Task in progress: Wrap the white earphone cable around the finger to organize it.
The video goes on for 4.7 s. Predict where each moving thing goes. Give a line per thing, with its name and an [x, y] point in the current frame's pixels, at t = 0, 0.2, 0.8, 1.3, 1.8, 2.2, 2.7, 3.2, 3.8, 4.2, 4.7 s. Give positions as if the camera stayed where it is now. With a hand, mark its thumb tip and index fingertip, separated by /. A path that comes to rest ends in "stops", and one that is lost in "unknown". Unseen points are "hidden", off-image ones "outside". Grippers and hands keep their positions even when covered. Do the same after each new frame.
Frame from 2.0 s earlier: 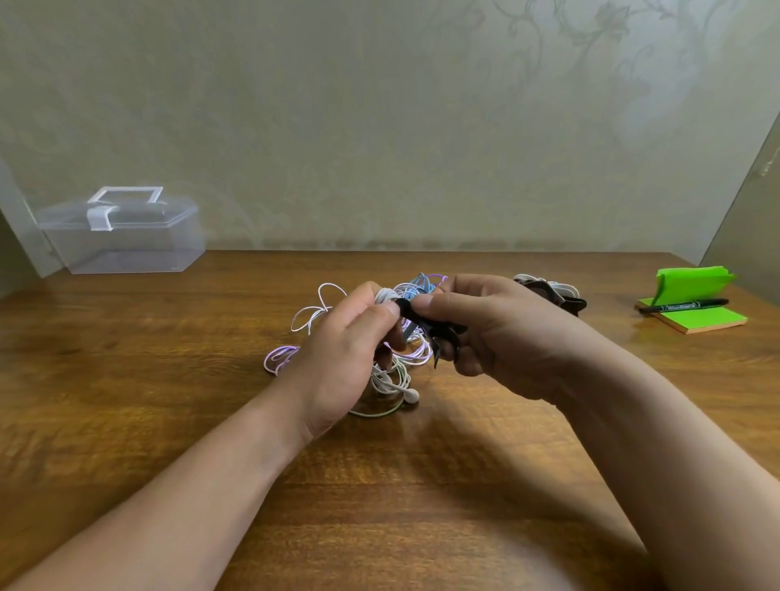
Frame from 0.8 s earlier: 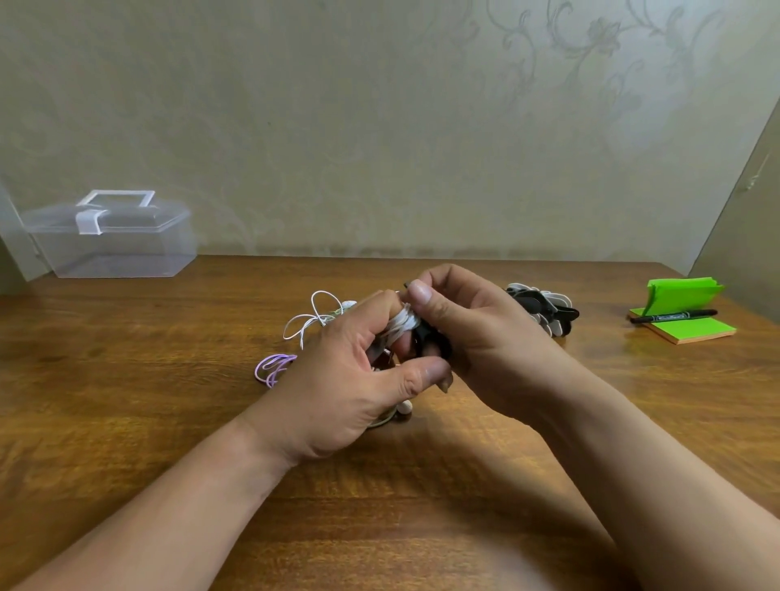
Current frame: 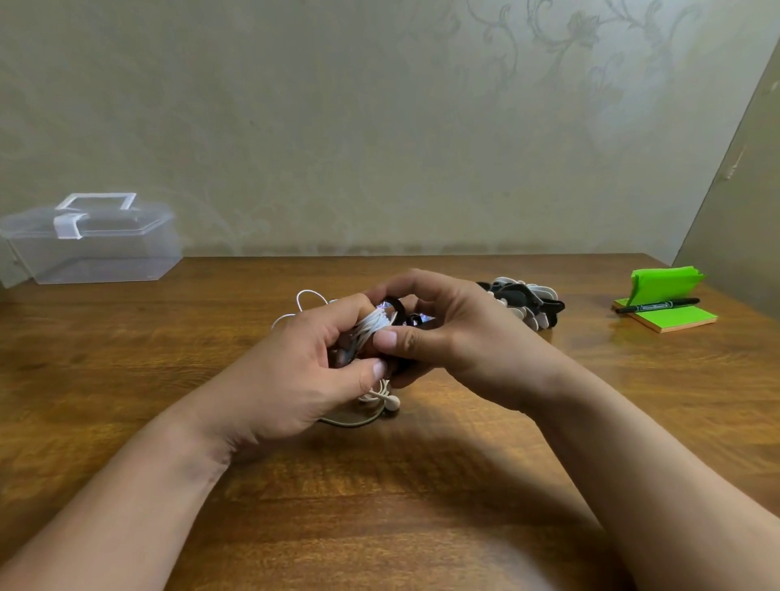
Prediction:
white earphones: [367, 330] [369, 330] [376, 302] [372, 316] [373, 347] [387, 334] [376, 313] [381, 309] [385, 312] [393, 324] [393, 311]
black cable clip: [399, 324] [401, 328] [395, 319] [403, 337] [411, 382] [422, 364] [405, 340] [412, 333] [418, 323] [421, 332] [420, 321]
left hand: [389, 369]/[388, 359] [381, 362]/[376, 355] [364, 342]/[374, 332] [400, 353]/[391, 351] [388, 383]/[378, 377] [418, 367]/[413, 354] [409, 335]/[408, 324] [407, 341]/[404, 328] [414, 327]/[413, 323] [414, 340]/[410, 338] [412, 329]/[416, 326]
right hand: [382, 341]/[370, 308] [383, 339]/[382, 311] [390, 334]/[389, 291] [397, 335]/[370, 265] [388, 362]/[381, 328] [402, 339]/[397, 318] [396, 308]/[394, 317] [402, 298]/[404, 314] [404, 284]/[400, 308] [407, 300]/[412, 314] [416, 284]/[410, 298]

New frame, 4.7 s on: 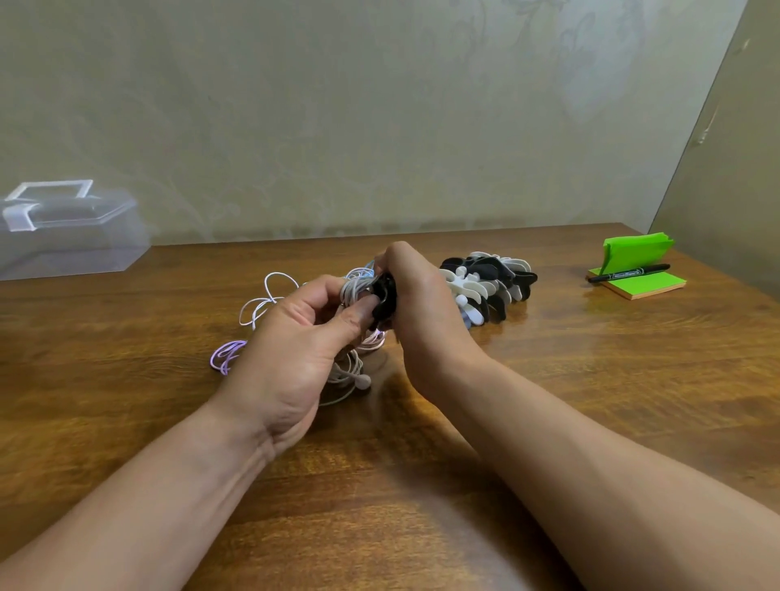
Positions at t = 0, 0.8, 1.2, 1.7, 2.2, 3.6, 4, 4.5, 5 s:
white earphones: [355, 289] [354, 329] [358, 329] [344, 309] [351, 317] [352, 318] [353, 313] [346, 305] [351, 310]
black cable clip: [383, 297] [368, 296] [366, 303] [367, 293] [372, 302] [346, 301] [343, 291] [335, 294] [320, 307]
left hand: [374, 306]/[378, 302] [355, 299]/[368, 322] [349, 318]/[366, 321] [349, 310]/[349, 308] [350, 315]/[353, 312] [343, 317]/[340, 303] [337, 311]/[342, 286] [336, 299]/[336, 288] [351, 308]/[350, 296]
right hand: [377, 260]/[372, 275] [362, 304]/[359, 298] [367, 309]/[362, 301] [356, 305]/[362, 301] [370, 309]/[371, 303] [378, 310]/[348, 297] [362, 300]/[358, 297] [356, 306]/[362, 313] [356, 320]/[371, 314]

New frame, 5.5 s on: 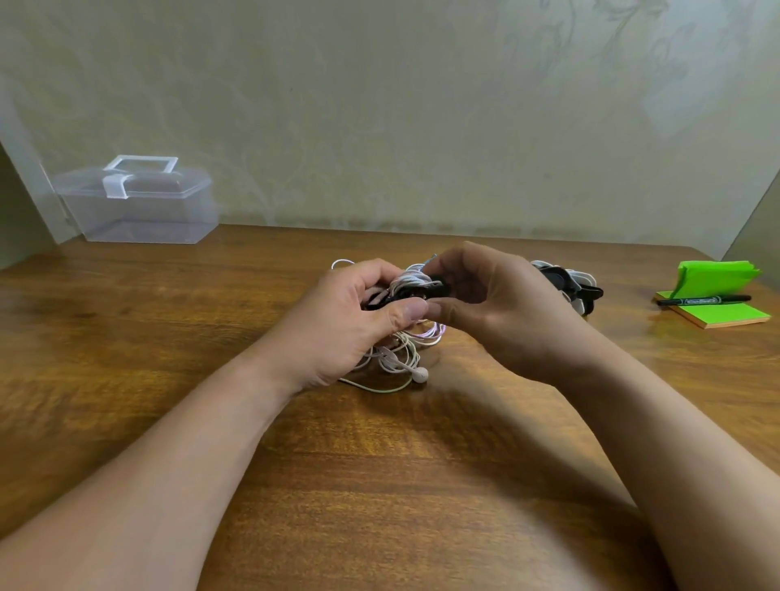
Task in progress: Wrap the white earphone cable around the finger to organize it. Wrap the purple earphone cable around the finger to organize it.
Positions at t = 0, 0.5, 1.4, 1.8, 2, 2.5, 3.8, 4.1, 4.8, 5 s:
white earphones: [411, 284] [407, 301] [385, 297] [387, 284] [396, 296] [391, 323] [361, 278] [231, 239] [301, 264] [300, 264]
black cable clip: [412, 294] [392, 307] [388, 291] [392, 285] [395, 304] [399, 331] [368, 268] [230, 231] [303, 256] [294, 260]
left hand: [423, 309]/[423, 292] [409, 277]/[419, 296] [397, 282]/[416, 286] [403, 302]/[397, 247] [410, 312]/[403, 249] [423, 345]/[419, 309] [367, 260]/[370, 259] [235, 230]/[257, 237] [303, 252]/[295, 235] [298, 272]/[302, 255]
right hand: [423, 310]/[424, 280] [437, 303]/[417, 263] [422, 303]/[416, 299] [426, 303]/[427, 295] [425, 309]/[420, 303] [425, 309]/[426, 318] [434, 263]/[429, 278] [325, 237]/[329, 251] [381, 222]/[377, 233] [392, 221]/[385, 232]

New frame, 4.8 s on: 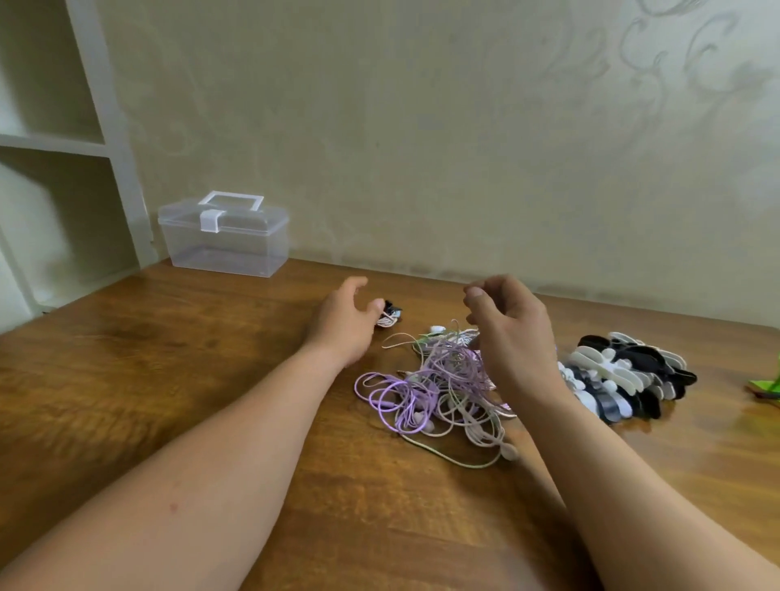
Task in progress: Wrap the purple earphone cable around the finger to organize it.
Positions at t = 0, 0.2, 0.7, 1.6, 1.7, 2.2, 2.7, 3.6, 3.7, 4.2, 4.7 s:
white earphones: [388, 318] [386, 318] [347, 350] stops
black cable clip: [388, 310] [379, 312] [357, 336] stops
purple earphones: [397, 401] [397, 401] [397, 401] [397, 401] [418, 401] [438, 323] [423, 305] [404, 326] [426, 332] [432, 326] [442, 324]
left hand: [382, 301]/[373, 283] [374, 320]/[378, 304] [443, 293]/[443, 294] [463, 424]/[410, 392] [445, 441]/[415, 400] [440, 298]/[444, 318] [413, 268]/[429, 278] [428, 293]/[417, 300] [450, 295]/[442, 306] [448, 278]/[451, 295] [465, 283]/[471, 281]
right hand: [475, 287]/[470, 298] [487, 288]/[478, 298] [546, 287]/[533, 294] [473, 355]/[471, 361] [475, 359]/[471, 365] [512, 302]/[467, 315] [536, 285]/[483, 316] [584, 390]/[556, 396] [583, 495]/[553, 523] [429, 403]/[423, 423] [488, 354]/[487, 377]

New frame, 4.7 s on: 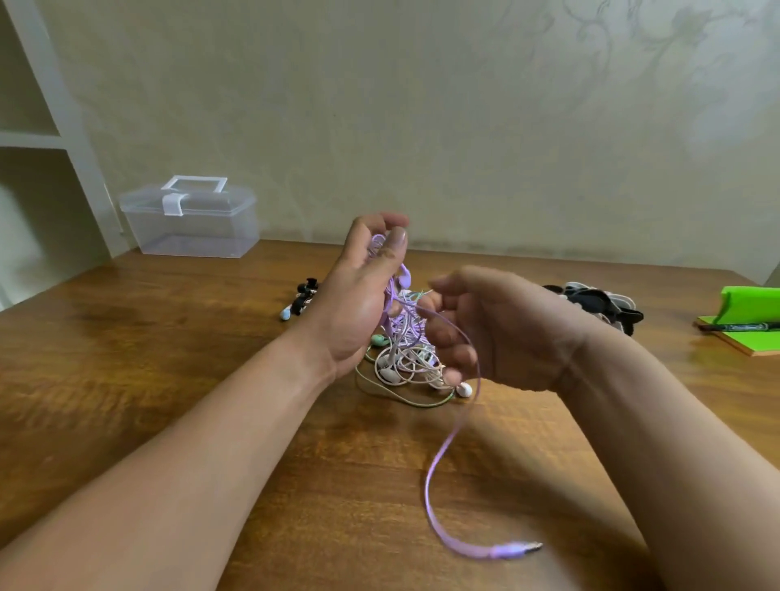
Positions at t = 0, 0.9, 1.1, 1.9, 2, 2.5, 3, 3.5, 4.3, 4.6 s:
purple earphones: [395, 280] [413, 265] [382, 245] [392, 265] [387, 262] [359, 253] [376, 248] [393, 252] [430, 269] [413, 260]
left hand: [405, 233]/[412, 232] [410, 248]/[420, 257] [388, 233]/[393, 250] [390, 234]/[411, 250] [391, 235]/[411, 255] [354, 210]/[383, 237] [424, 281]/[417, 258] [428, 273]/[435, 273] [444, 275]/[450, 265] [421, 266]/[431, 286]
right hand: [423, 294]/[423, 315] [490, 234]/[525, 260] [463, 360]/[464, 391] [413, 274]/[425, 271] [420, 266]/[422, 270] [472, 245]/[501, 276] [426, 280]/[425, 323] [472, 239]/[455, 277] [471, 226]/[477, 248] [475, 247]/[481, 271]

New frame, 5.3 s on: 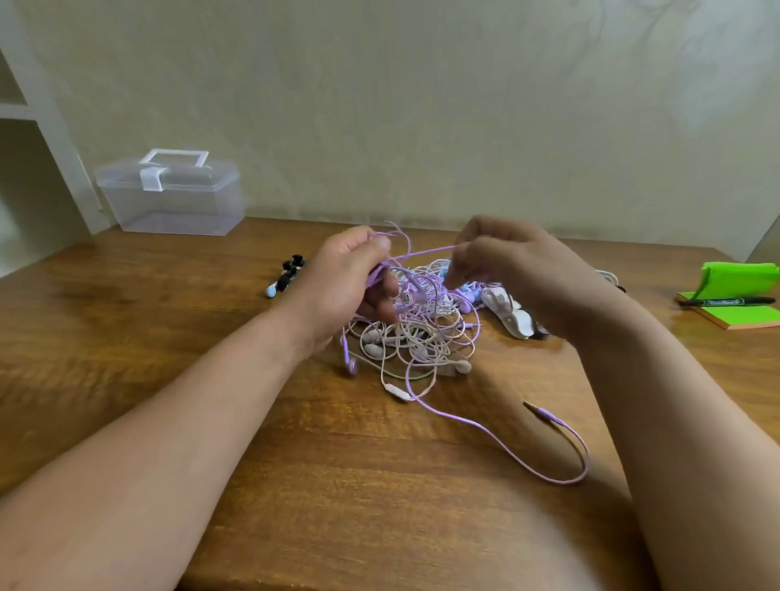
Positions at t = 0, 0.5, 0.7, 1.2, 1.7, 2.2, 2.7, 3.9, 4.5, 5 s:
purple earphones: [386, 261] [402, 284] [422, 306] [428, 240] [430, 251] [413, 262] [469, 372] [428, 256] [416, 285] [465, 344]
left hand: [385, 246]/[387, 263] [407, 275]/[434, 237] [403, 349]/[448, 305] [420, 250]/[421, 261] [393, 259]/[400, 288] [399, 281]/[402, 298] [408, 287]/[412, 311] [380, 249]/[373, 273] [408, 276]/[412, 290] [414, 303]/[421, 329]
right hand: [464, 253]/[458, 270] [465, 211]/[462, 225] [486, 206]/[478, 216] [449, 222]/[428, 246] [504, 212]/[498, 237] [432, 252]/[437, 279] [394, 264]/[400, 280] [517, 235]/[542, 262] [530, 200]/[484, 245] [493, 214]/[527, 267]

